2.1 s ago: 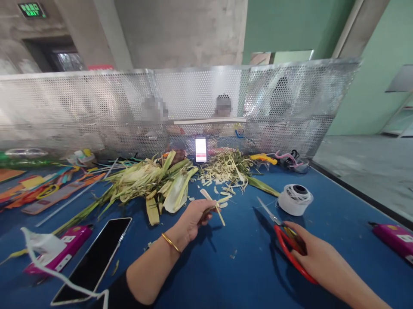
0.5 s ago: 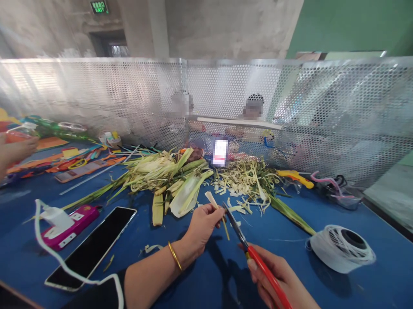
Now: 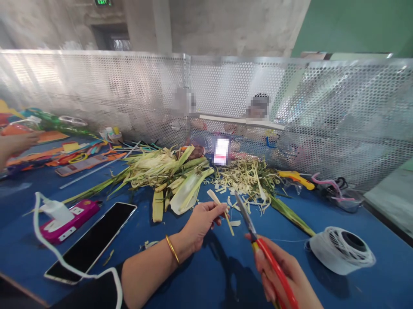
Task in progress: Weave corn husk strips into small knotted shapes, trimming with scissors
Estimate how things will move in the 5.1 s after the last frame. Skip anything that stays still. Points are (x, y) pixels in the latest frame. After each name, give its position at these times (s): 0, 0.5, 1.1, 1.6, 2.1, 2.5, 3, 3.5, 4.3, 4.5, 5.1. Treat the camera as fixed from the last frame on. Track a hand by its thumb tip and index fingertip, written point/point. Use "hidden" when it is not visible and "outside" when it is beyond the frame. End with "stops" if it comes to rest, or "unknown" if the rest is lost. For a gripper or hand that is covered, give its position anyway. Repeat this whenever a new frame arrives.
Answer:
red and yellow scissors: (259, 245) (266, 248) (265, 253) (268, 245) (266, 250) (269, 248) (265, 249) (263, 247) (265, 248) (263, 246) (251, 265)
small knotted corn husk piece: (224, 209) (228, 215) (230, 221) (236, 213) (233, 219) (223, 205) (217, 200) (220, 204) (220, 205) (219, 204) (234, 215)
left hand: (229, 204)/(227, 215) (230, 210)/(233, 219) (231, 217)/(236, 226) (230, 213)/(233, 213) (236, 219)/(234, 222) (226, 204)/(226, 205) (216, 197)/(219, 197) (219, 200)/(223, 202) (220, 199)/(220, 201) (220, 197)/(218, 200) (235, 212)/(231, 211)
right hand: (253, 248)/(243, 241) (260, 261)/(251, 240) (255, 265)/(246, 249) (261, 253)/(255, 234) (257, 258)/(252, 244) (264, 264)/(256, 234) (258, 261)/(252, 235) (260, 257)/(255, 231) (259, 255)/(254, 233) (262, 253)/(258, 235) (248, 239)/(245, 233)

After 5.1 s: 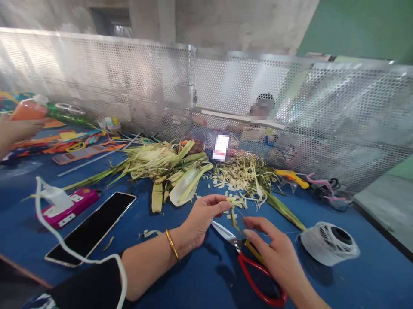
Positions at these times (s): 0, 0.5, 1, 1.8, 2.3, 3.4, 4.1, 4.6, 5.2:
left hand: (233, 204)/(229, 203) (237, 212)/(231, 212) (235, 205)/(231, 212) (242, 216)/(232, 218) (242, 218)/(232, 222) (241, 218)/(237, 222) (245, 219)/(236, 225) (245, 223)/(236, 225) (237, 211)/(230, 213)
right hand: (245, 230)/(241, 225) (228, 218)/(228, 235) (231, 223)/(230, 235) (230, 230)/(234, 238) (241, 226)/(243, 230) (239, 224)/(239, 230) (240, 225)/(239, 235) (238, 224)/(240, 236) (240, 225)/(239, 230)

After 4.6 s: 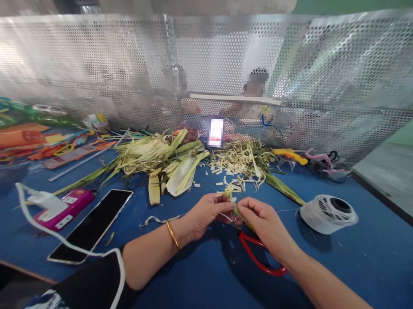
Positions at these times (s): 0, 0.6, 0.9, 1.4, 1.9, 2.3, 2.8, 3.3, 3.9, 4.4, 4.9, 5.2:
small knotted corn husk piece: (231, 198) (224, 193) (225, 193) (229, 199) (235, 202) (239, 200) (241, 200) (244, 207) (244, 204) (235, 207) (233, 205) (231, 204)
left hand: (241, 206)/(234, 208) (233, 194)/(226, 198) (235, 197)/(227, 202) (243, 208)/(230, 212) (245, 209)/(241, 217) (237, 202)/(228, 205) (242, 205)/(234, 210) (243, 222)/(239, 221) (241, 218)/(236, 221) (247, 213)/(246, 216) (241, 208)/(238, 210) (243, 210)/(238, 208)
right hand: (235, 206)/(238, 218) (236, 208)/(237, 212) (237, 207)/(240, 214) (234, 211)/(234, 217) (236, 211)/(238, 219) (239, 205)/(239, 209) (238, 203)/(237, 210) (236, 206)/(241, 216) (236, 212)/(242, 209) (235, 217)/(237, 203) (233, 213)/(235, 205) (233, 216)/(234, 207)

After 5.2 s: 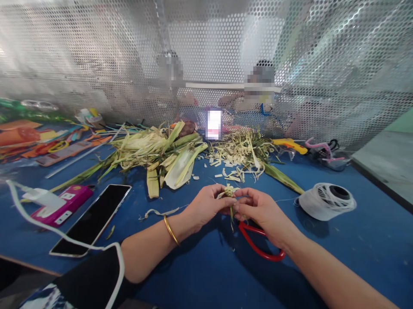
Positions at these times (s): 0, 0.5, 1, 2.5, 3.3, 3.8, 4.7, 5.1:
left hand: (242, 200)/(237, 198) (242, 204)/(234, 203) (243, 202)/(233, 199) (243, 202)/(233, 204) (238, 194)/(228, 198) (235, 191)/(228, 197) (242, 201)/(232, 204) (242, 200)/(232, 205)
right hand: (232, 206)/(233, 197) (234, 208)/(234, 197) (232, 206)/(236, 198) (232, 204)/(235, 211) (233, 198)/(233, 203) (221, 212)/(227, 223) (230, 207)/(239, 224) (228, 209)/(233, 225)

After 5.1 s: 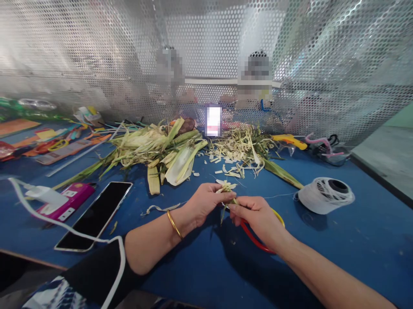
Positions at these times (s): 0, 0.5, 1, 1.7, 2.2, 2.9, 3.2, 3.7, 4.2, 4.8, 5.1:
small knotted corn husk piece: (226, 191) (232, 191) (233, 199) (238, 193) (242, 191) hidden hidden hidden hidden hidden hidden
left hand: (242, 194)/(232, 200) (244, 201)/(237, 203) (241, 207)/(232, 214) (245, 201)/(240, 209) (229, 175)/(231, 188) (213, 168)/(217, 174) (200, 155)/(202, 159) (200, 157)/(204, 161) (181, 143)/(185, 147) (154, 130)/(160, 139) (167, 150)/(162, 158)
right hand: (228, 204)/(233, 219) (239, 189)/(241, 183) (234, 194)/(235, 201) (243, 183)/(240, 190) (245, 187)/(246, 191) (237, 201)/(236, 198) (240, 198)/(241, 198) (247, 168)/(241, 171) (224, 166)/(222, 163) (240, 164)/(241, 166) (241, 217)/(233, 210)

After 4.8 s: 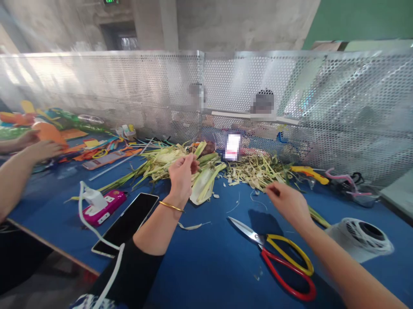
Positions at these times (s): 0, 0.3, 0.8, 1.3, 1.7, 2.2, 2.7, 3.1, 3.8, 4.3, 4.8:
long pale corn husk strip: (214, 176) (214, 176) (214, 177) (247, 185) (240, 194) (243, 196) (247, 197) (249, 201) (256, 213) (261, 216) (258, 216)
left hand: (194, 153)/(197, 160) (199, 170)/(194, 177) (207, 186)/(205, 186) (251, 195)/(243, 198) (258, 204)/(248, 209) (263, 212)/(255, 214) (260, 214)/(261, 212) (259, 211)/(256, 216) (251, 205)/(253, 211) (264, 216)/(256, 216) (252, 204)/(251, 213)
right hand: (263, 191)/(264, 194) (266, 248)/(257, 238) (267, 251)/(257, 241) (264, 218)/(263, 214) (258, 214)/(258, 222) (263, 215)/(260, 217) (267, 213)/(266, 221) (270, 209)/(271, 212) (264, 217)/(265, 219) (265, 214)/(265, 220) (260, 218)/(262, 224)

